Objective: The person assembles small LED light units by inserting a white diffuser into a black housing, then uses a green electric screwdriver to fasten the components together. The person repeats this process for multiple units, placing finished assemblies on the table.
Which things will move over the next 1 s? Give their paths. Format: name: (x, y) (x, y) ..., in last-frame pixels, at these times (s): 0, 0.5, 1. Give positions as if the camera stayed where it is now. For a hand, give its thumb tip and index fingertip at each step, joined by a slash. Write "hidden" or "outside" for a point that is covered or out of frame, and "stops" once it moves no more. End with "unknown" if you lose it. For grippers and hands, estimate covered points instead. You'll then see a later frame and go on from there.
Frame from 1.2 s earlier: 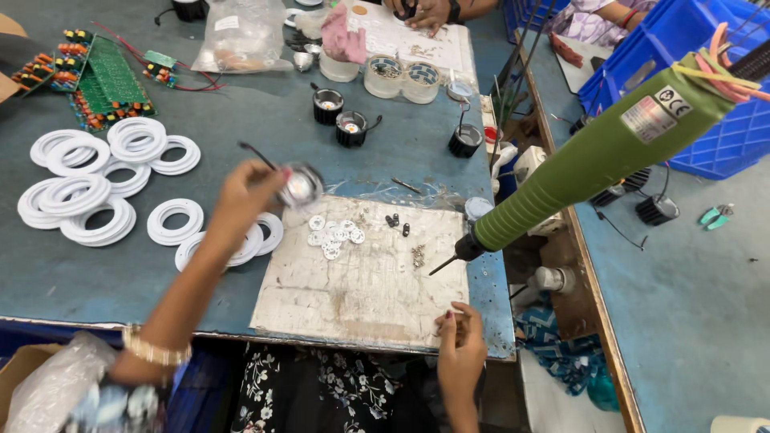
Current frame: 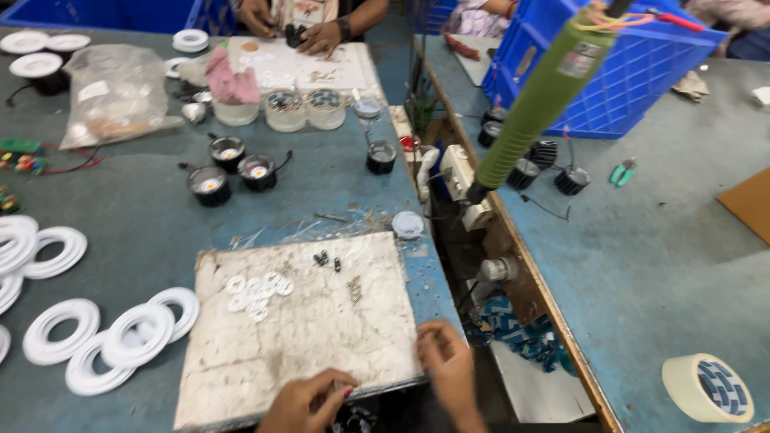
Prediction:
black finned LED housing with wire: (571, 180) (554, 175) (596, 196)
right hand: (424, 330)/(422, 327) (538, 188)/(563, 169) (597, 193)/(599, 205)

